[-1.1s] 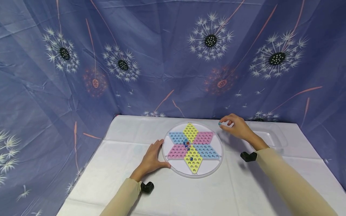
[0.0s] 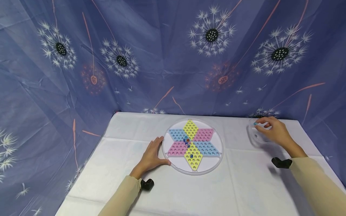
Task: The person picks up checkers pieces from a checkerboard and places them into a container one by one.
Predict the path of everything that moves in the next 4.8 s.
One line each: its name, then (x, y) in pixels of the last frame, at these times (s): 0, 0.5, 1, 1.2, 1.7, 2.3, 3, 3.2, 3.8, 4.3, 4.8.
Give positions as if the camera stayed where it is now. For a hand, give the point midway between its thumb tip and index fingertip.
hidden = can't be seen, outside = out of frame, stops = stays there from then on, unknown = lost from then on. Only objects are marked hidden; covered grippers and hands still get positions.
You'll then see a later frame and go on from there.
light blue marble: (255, 124) (254, 125) (253, 127) (253, 127) (252, 134) (252, 143) stops
right hand: (259, 125) (260, 127) (258, 129) (258, 129) (259, 127) (259, 126) (254, 120) (252, 118) (236, 117) (223, 117) (209, 121)

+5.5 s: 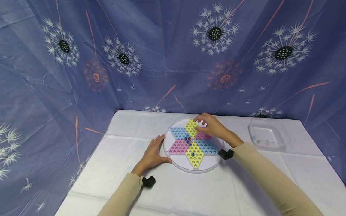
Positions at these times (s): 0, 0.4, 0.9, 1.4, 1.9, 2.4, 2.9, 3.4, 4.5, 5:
red marble: (190, 139) (190, 139) (189, 138) (189, 138) (189, 138) (190, 138) (190, 138) (191, 131) (191, 126) (199, 124)
right hand: (197, 126) (193, 133) (192, 139) (192, 141) (192, 141) (192, 141) (194, 140) (194, 133) (194, 128) (203, 126)

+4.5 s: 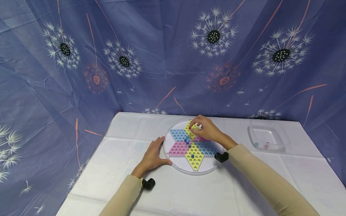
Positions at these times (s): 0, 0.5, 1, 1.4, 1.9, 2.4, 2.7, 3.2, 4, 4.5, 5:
red marble: (190, 128) (199, 126) (219, 123) (237, 122) (254, 124) (262, 126) (262, 127) (258, 130) (257, 131) (257, 136) (257, 136)
right hand: (193, 130) (202, 128) (222, 125) (240, 124) (257, 126) (265, 128) (266, 128) (261, 131) (260, 133) (261, 129) (261, 129)

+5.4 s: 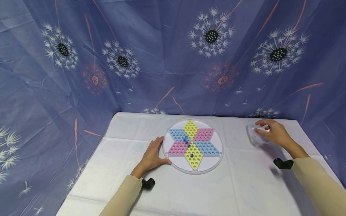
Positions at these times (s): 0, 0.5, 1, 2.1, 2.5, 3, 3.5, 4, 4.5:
right hand: (258, 127) (255, 122) (248, 120) (221, 126) (209, 133) (197, 144) (193, 153) (194, 156) (195, 156)

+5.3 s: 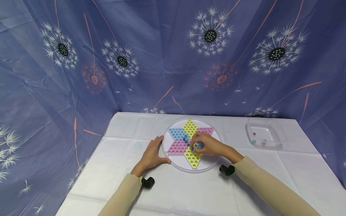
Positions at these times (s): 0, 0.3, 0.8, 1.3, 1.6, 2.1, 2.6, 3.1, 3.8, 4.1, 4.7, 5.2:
dark blue marble: (191, 148) (192, 145) (192, 141) (198, 136) (206, 132) (223, 124) (236, 122) (244, 122) (255, 124) (256, 125) stops
right hand: (195, 151) (196, 146) (196, 143) (201, 138) (209, 133) (226, 125) (239, 124) (248, 124) (258, 124) stops

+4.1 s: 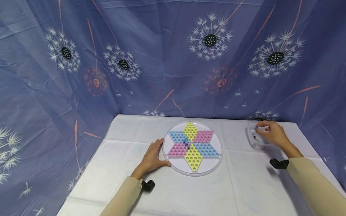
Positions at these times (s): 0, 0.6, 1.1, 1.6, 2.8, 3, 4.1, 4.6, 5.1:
dark blue marble: (256, 128) (256, 130) (256, 130) (253, 135) hidden hidden hidden hidden hidden
right hand: (259, 128) (259, 130) (258, 129) (259, 128) (257, 124) (256, 123) (243, 119) (231, 118) (219, 118)

